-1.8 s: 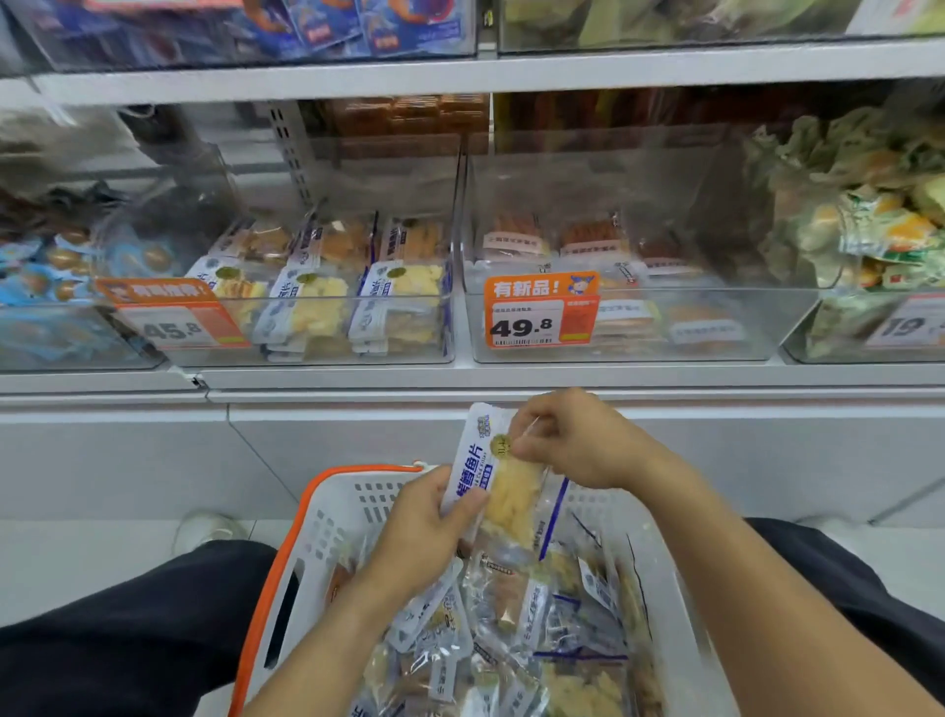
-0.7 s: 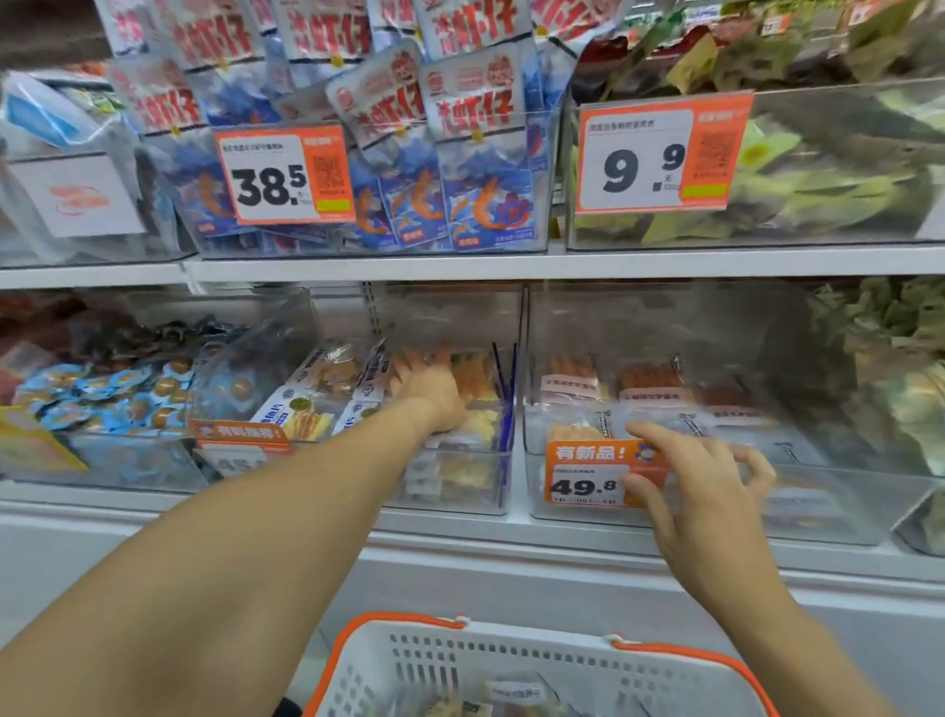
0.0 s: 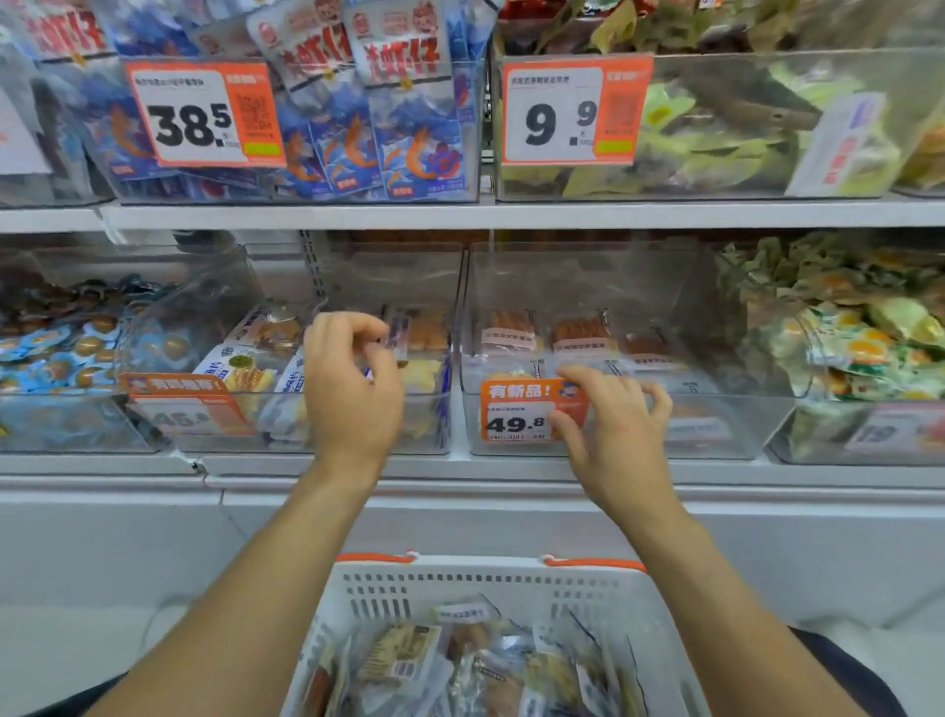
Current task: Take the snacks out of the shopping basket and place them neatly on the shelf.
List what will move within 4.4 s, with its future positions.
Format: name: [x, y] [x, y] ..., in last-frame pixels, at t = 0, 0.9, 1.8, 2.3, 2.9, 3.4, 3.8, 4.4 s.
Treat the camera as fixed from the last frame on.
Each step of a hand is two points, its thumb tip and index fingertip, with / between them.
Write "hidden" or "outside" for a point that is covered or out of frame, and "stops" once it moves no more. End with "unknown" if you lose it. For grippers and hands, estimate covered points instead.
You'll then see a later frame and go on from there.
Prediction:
clear packet of brown dried snack: hidden [498, 716] outside outside [531, 548] [732, 353] [706, 318] [652, 361]
left hand: [366, 341]/[382, 329] outside/[478, 714] outside [486, 671]/[461, 665] [517, 556]/[525, 552] [556, 408]/[536, 352] [538, 434]/[526, 403] [541, 452]/[534, 412]
right hand: [555, 412]/[562, 372] outside/[528, 670] outside [513, 694]/[539, 704] [549, 604]/[551, 558] [716, 397]/[752, 363] [702, 343]/[751, 319] [651, 388]/[646, 338]

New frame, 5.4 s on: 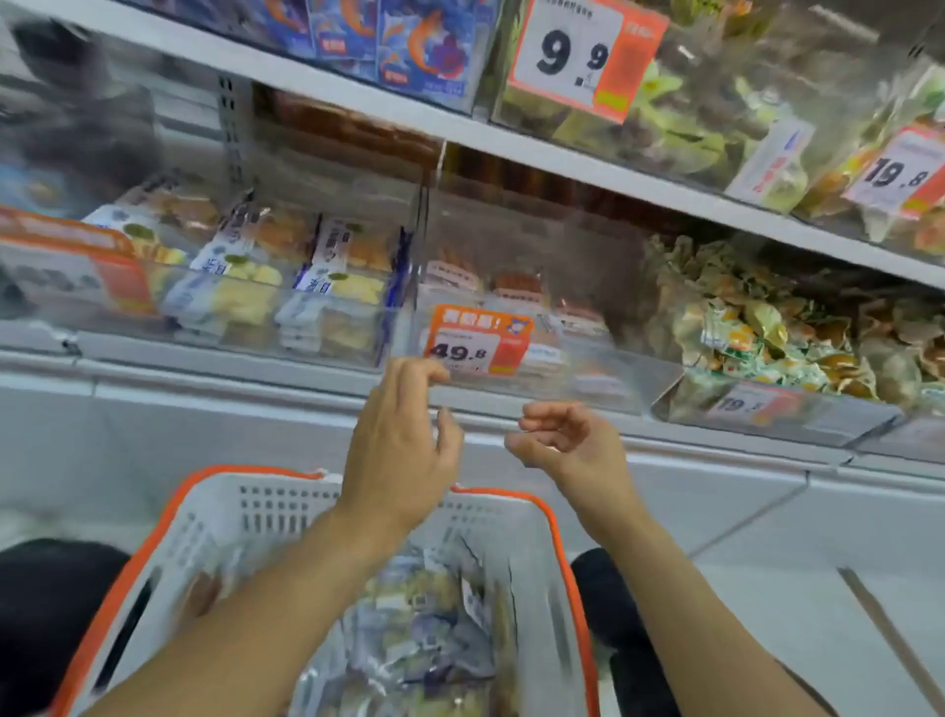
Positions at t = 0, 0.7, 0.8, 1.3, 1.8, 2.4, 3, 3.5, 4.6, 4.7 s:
clear packet of brown dried snack: hidden outside outside [400, 631] [470, 528] [597, 308] [590, 382] stops
clear packet of orange dried snack: hidden hidden hidden hidden hidden hidden hidden hidden [390, 653] [402, 602]
left hand: [442, 410]/[441, 372] outside outside [386, 666]/[358, 677] [462, 551]/[454, 531] [596, 333]/[609, 272] [615, 403]/[571, 385] [420, 635]/[421, 590] [362, 652]/[326, 624] [377, 628]/[369, 634]
right hand: [509, 440]/[526, 416] outside/[387, 707] outside [444, 642]/[439, 636] [454, 625]/[476, 538] [625, 342]/[605, 316] [631, 402]/[612, 382] [450, 628]/[448, 578] [432, 620]/[436, 631] [452, 594]/[458, 593]

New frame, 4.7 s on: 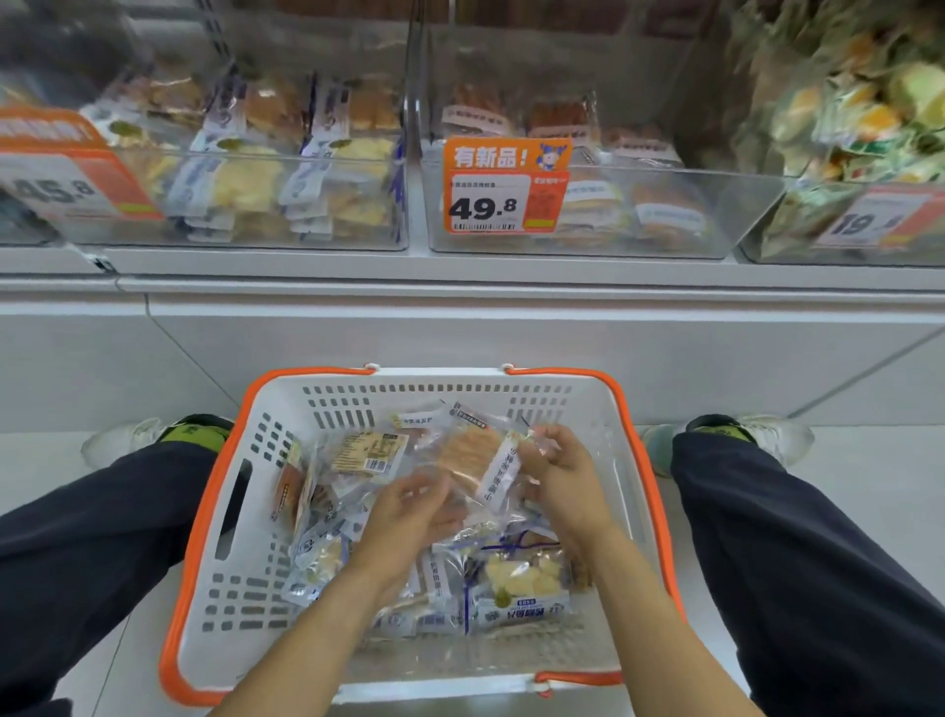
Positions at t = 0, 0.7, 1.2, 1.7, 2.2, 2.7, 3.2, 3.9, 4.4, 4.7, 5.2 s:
clear packet of orange dried snack: [475, 458] [680, 124] [669, 185] [672, 177] stops
blue-and-white cod fillet packet: [520, 584] hidden hidden hidden [517, 578] [500, 521] [472, 449] [315, 207] [345, 92] [368, 89] [364, 93]
left hand: [451, 479]/[447, 485] [656, 124]/[647, 110] [702, 148]/[672, 152] [664, 240]/[670, 225] [485, 601]/[482, 563] [478, 550]/[468, 549] [450, 464]/[450, 454] [282, 250]/[261, 210] [319, 87]/[313, 95] [367, 112]/[334, 130] [254, 176]/[264, 174]
right hand: [520, 448]/[526, 447] [703, 186]/[749, 100] [740, 239]/[766, 163] [719, 289]/[739, 236] [525, 576]/[512, 545] [518, 511]/[531, 523] [484, 473]/[511, 408] [361, 334]/[380, 246] [394, 145]/[383, 79] [419, 179]/[393, 134] [425, 247]/[405, 219]

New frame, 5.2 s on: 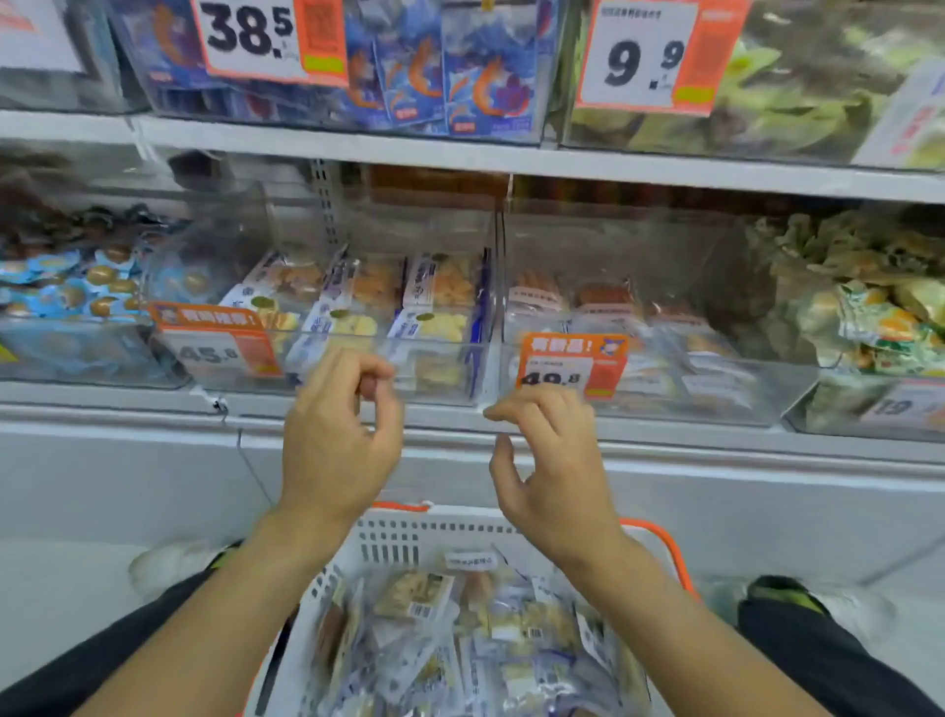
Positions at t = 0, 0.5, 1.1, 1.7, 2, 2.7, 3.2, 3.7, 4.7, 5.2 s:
blue-and-white cod fillet packet: hidden outside [456, 688] [470, 604] [467, 556] [354, 315] [333, 329] [340, 336] stops
clear packet of brown dried snack: hidden hidden hidden outside outside outside outside outside outside [571, 593]
left hand: [382, 382]/[391, 381] outside/[421, 685] outside/[459, 713] [453, 628]/[470, 606] [463, 597]/[440, 530] [322, 319]/[329, 279] [409, 312]/[384, 329] [449, 682]/[438, 626] [444, 682]/[427, 650] [532, 578]/[532, 574]
right hand: [507, 436]/[493, 414] outside/[455, 716] outside [475, 676]/[492, 620] [484, 618]/[507, 576] [547, 398]/[547, 367] [551, 405]/[553, 361] [505, 660]/[501, 626] [525, 699]/[530, 696] [593, 621]/[601, 584]

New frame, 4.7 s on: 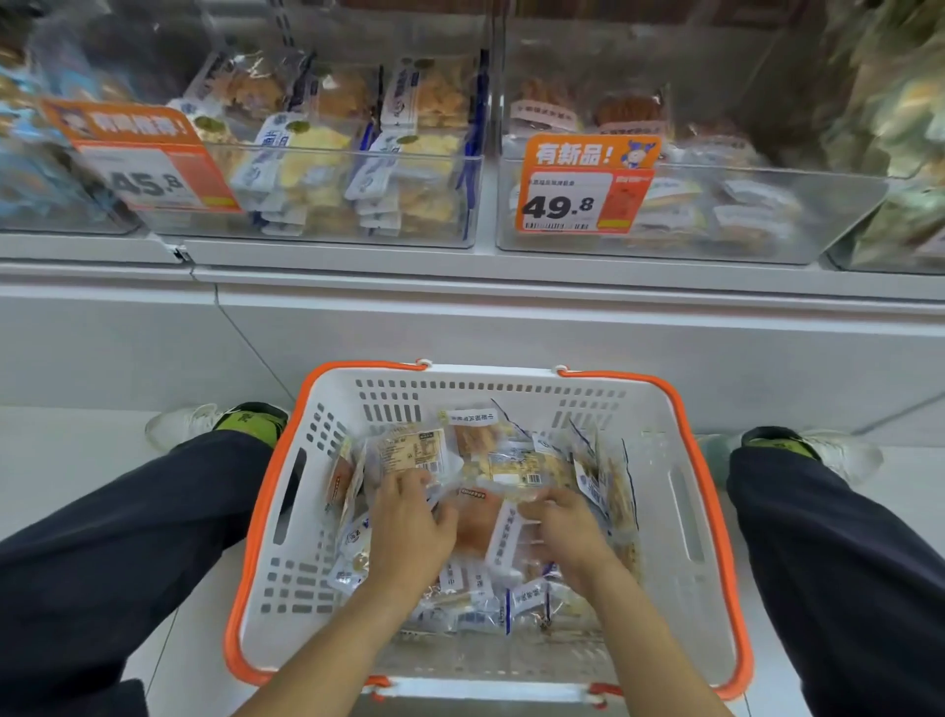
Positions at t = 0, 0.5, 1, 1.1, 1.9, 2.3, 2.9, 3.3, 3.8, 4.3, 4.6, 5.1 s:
clear packet of brown dried snack: [484, 528] [574, 413] [793, 31] [772, 49] [751, 120] [729, 124] stops
clear packet of orange dried snack: hidden hidden hidden hidden hidden hidden [447, 568] [450, 555] [463, 536] [482, 463] [437, 444] [461, 146]
left hand: [448, 499]/[432, 475] [531, 404]/[532, 401] [751, 41]/outside [753, 33]/outside [767, 122]/[752, 110] [665, 370]/[665, 363] [439, 603]/[438, 545] [461, 532]/[449, 540] [453, 528]/[453, 537] [471, 479]/[442, 482] [417, 402]/[406, 387] [435, 147]/[433, 151]
right hand: [523, 510]/[527, 508] [592, 442]/[603, 409] [865, 205]/[880, 159] [844, 211]/[857, 165] [838, 227]/[849, 195] [699, 350]/[693, 319] [441, 598]/[453, 565] [454, 540]/[454, 551] [443, 553]/[440, 551] [506, 486]/[516, 462] [483, 462]/[494, 412] [481, 184]/[493, 171]

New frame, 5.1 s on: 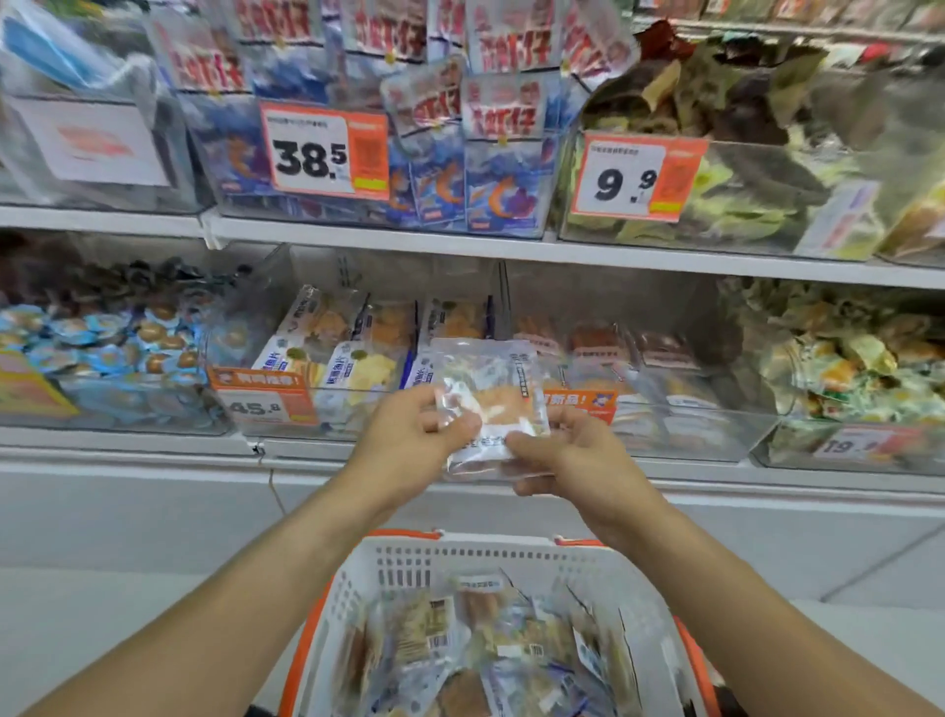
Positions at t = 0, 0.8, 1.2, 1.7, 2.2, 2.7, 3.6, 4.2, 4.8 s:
clear packet of orange dried snack: [490, 407] [597, 336] stops
clear orange snack packet with barcode: [424, 628] [424, 628] [424, 628] [425, 618] [427, 609] [462, 605] [544, 426] [595, 352] [605, 381]
left hand: [477, 415]/[474, 413] [536, 403]/[517, 342] [537, 401]/[520, 340] [509, 558]/[514, 563] [433, 627]/[435, 593] [456, 593]/[465, 602] [527, 438]/[527, 440] [510, 377]/[504, 363] [537, 405]/[526, 371]
right hand: [506, 438]/[512, 425] [591, 361]/[612, 331] [641, 336]/[642, 337] [552, 674]/[563, 650] [554, 667]/[558, 639] [562, 623]/[562, 619] [562, 440]/[553, 419] [619, 378]/[632, 367] [622, 388]/[638, 392]

